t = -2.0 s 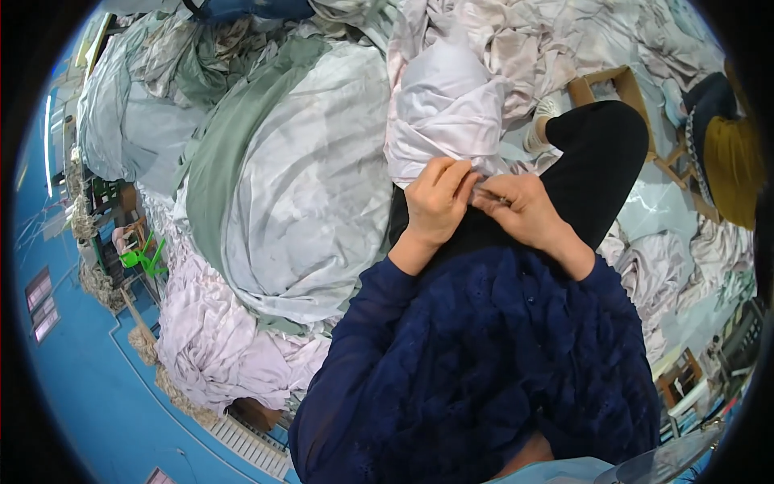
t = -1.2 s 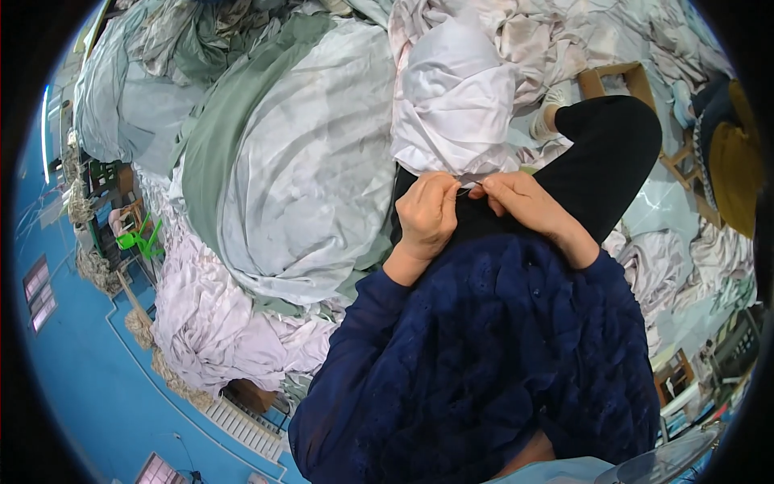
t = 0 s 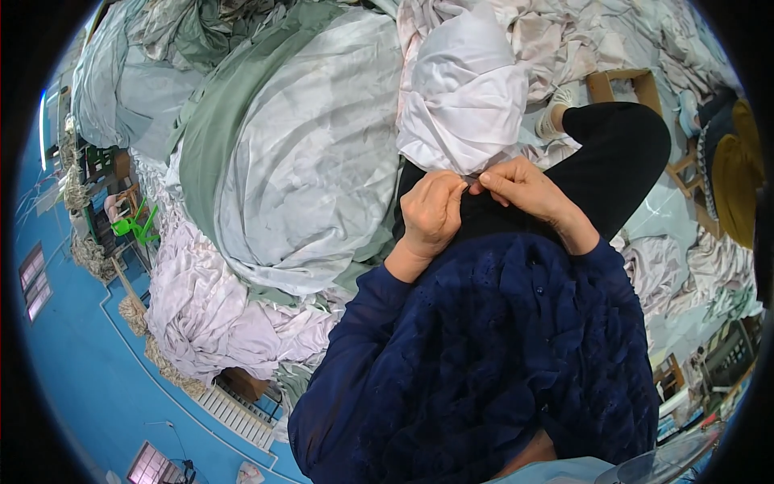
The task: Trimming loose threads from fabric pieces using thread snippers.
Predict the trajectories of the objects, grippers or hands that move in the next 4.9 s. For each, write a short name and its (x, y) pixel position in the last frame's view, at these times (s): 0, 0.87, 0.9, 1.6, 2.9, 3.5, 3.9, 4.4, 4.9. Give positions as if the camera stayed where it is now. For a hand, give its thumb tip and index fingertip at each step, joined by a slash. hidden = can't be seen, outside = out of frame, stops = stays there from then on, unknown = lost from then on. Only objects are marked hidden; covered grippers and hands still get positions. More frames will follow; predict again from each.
white and pink floral fabric: (463, 103) (462, 104) (462, 104) (460, 105) (472, 104) (480, 99) (474, 98) (475, 88) (474, 88)
black thread snippers: (473, 177) (469, 175) (469, 175) hidden hidden hidden hidden (511, 136) (525, 150)
right hand: (481, 178)/(477, 196) (475, 178)/(472, 197) (474, 178)/(471, 197) (471, 173)/(467, 196) (517, 173)/(515, 174) (711, 189)/(713, 188) (640, 157)/(641, 141) (502, 143)/(501, 131) (516, 157)/(520, 132)

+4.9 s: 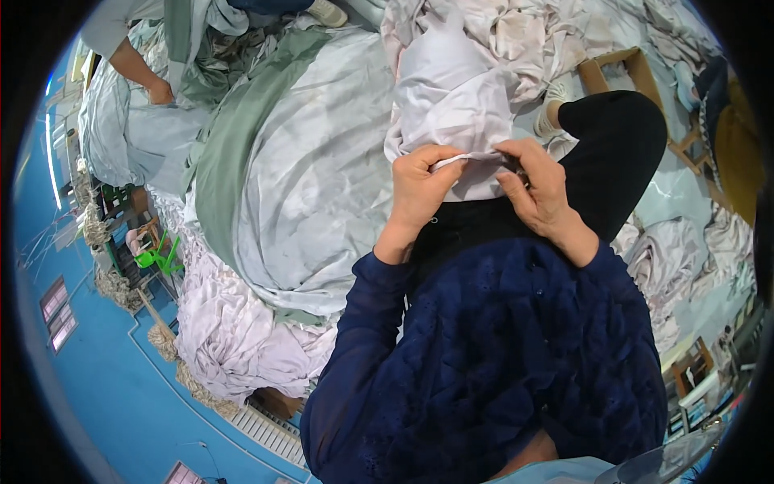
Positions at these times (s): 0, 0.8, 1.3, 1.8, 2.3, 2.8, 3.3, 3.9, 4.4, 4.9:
black thread snippers: (508, 161) (492, 170) (491, 169) (500, 166) (502, 166) (503, 171) (504, 170) (503, 169) (506, 170) (512, 166)
left hand: (462, 162)/(462, 154) (467, 167)/(469, 161) (470, 168)/(471, 162) (468, 167)/(468, 166) (467, 166)/(475, 165) (477, 170)/(484, 168) stops
right hand: (501, 169)/(501, 144) (489, 178)/(488, 157) (491, 176)/(488, 158) (497, 168)/(495, 151) (497, 174)/(500, 153) (501, 178)/(502, 162) (502, 177)/(502, 162) (503, 176)/(503, 161) (504, 175)/(504, 161) (510, 170)/(509, 158)

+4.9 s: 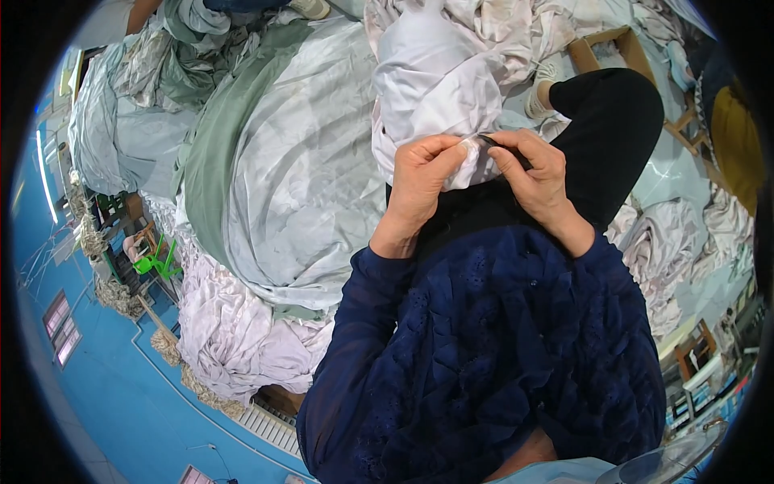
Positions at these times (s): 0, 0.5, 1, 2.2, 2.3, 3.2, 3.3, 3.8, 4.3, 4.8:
white and pink floral fabric: (437, 90) (438, 89) (439, 88) (429, 88) (426, 84) (438, 108) (444, 111) (450, 99) (479, 89) (472, 82)
black thread snippers: (498, 146) (495, 151) (493, 150) (505, 107) (510, 101) (582, 39) (586, 41) (586, 32) (582, 25) (517, 55)
left hand: (465, 148)/(472, 145) (465, 145)/(471, 145) (467, 147)/(472, 147) (416, 159)/(415, 164) (389, 159)/(390, 161) (322, 107)/(325, 105) (324, 104)/(326, 102) (335, 77)/(329, 70) (506, 45)/(502, 56) (491, 39)/(491, 50)
right hand: (496, 151)/(495, 138) (487, 160)/(488, 140) (487, 157)/(486, 140) (493, 111)/(499, 106) (500, 108)/(506, 103) (568, 49)/(570, 54) (570, 52)/(570, 54) (569, 45)/(567, 46) (566, 26)/(568, 25) (501, 63)/(508, 56)

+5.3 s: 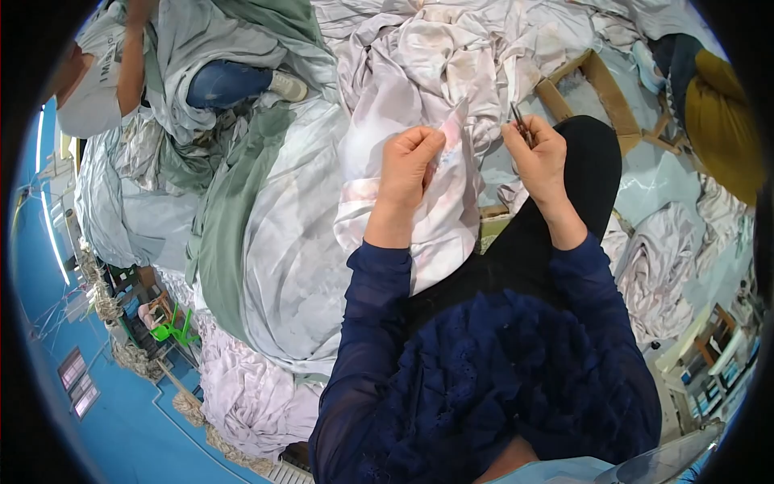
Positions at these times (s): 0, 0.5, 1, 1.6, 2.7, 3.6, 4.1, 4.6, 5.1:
white and pink floral fabric: (441, 179) (441, 180) (439, 180) (441, 176) (444, 196) (448, 196) stops
black thread snippers: (521, 126) (486, 146) (557, 111) (603, 112) (516, 136) (490, 154) (501, 171) (586, 114) (496, 160)
left hand: (441, 134)/(443, 145) (451, 136)/(451, 143) (448, 132)/(448, 140) (425, 129)/(428, 131) (459, 137)/(459, 145) (465, 138)/(463, 141) (464, 137)/(460, 142) (460, 134)/(458, 141) (458, 133)/(456, 138)
right hand: (498, 134)/(504, 134) (472, 156)/(477, 150) (537, 111)/(536, 116) (583, 112)/(572, 95) (496, 140)/(503, 141) (474, 163)/(480, 151) (492, 173)/(498, 172) (565, 117)/(561, 112) (489, 168)/(492, 151)

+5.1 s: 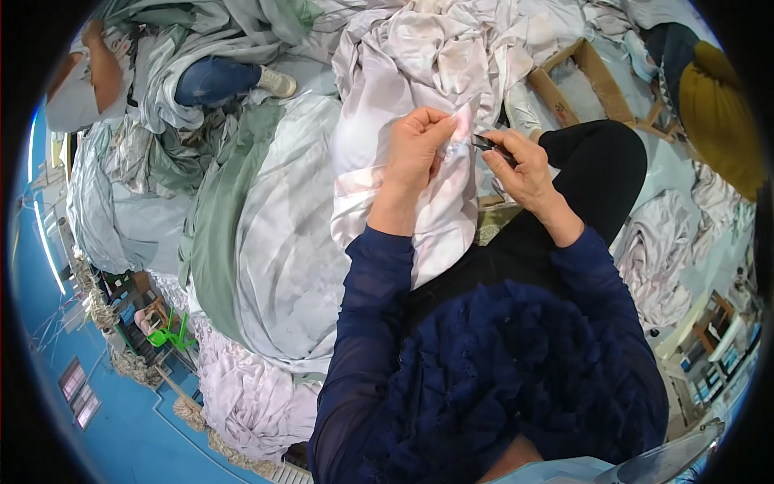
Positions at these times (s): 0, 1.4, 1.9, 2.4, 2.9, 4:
white and pink floral fabric: (445, 181) (444, 185) (439, 187) (420, 192) (416, 191) (390, 186)
black thread snippers: (492, 146) (506, 114) (531, 102) (553, 101) (536, 95) hidden
left hand: (452, 121)/(451, 126) (458, 125)/(457, 131) (459, 153)/(456, 152) (380, 181)/(374, 180) (341, 195)/(340, 195) (339, 234)/(339, 230)
right hand: (485, 156)/(487, 138) (495, 129)/(497, 109) (508, 112)/(506, 114) (531, 108)/(529, 113) (513, 101)/(515, 109) (488, 49)/(490, 49)

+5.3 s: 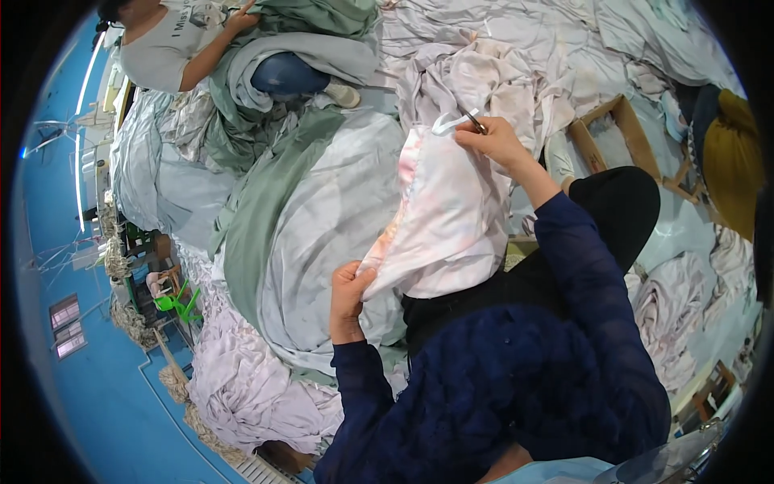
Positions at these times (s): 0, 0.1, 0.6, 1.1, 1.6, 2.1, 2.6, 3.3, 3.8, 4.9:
white and pink floral fabric: (450, 203) (448, 203) (448, 201) (445, 196) (433, 235) (465, 209) (466, 212) (435, 214) (431, 215) (452, 208)
black thread snippers: (473, 121) (464, 120) (494, 102) (475, 145) (445, 210) (597, 119) (611, 106) (467, 178) (439, 184) (479, 140)
left hand: (373, 270)/(376, 267) (373, 271)/(376, 267) (374, 268)/(377, 265) (373, 266)/(377, 260) (398, 287)/(398, 273) (403, 268)/(400, 266) (382, 277)/(387, 269) (381, 271)/(386, 264) (381, 267)/(386, 262) (448, 191)/(441, 184)
right hand: (458, 137)/(457, 136) (448, 134)/(450, 133) (480, 108)/(485, 109) (583, 104)/(581, 86) (439, 230)/(428, 220) (577, 132)/(576, 126) (595, 117)/(596, 115) (452, 188)/(449, 169) (444, 188)/(446, 180) (466, 155)/(471, 157)

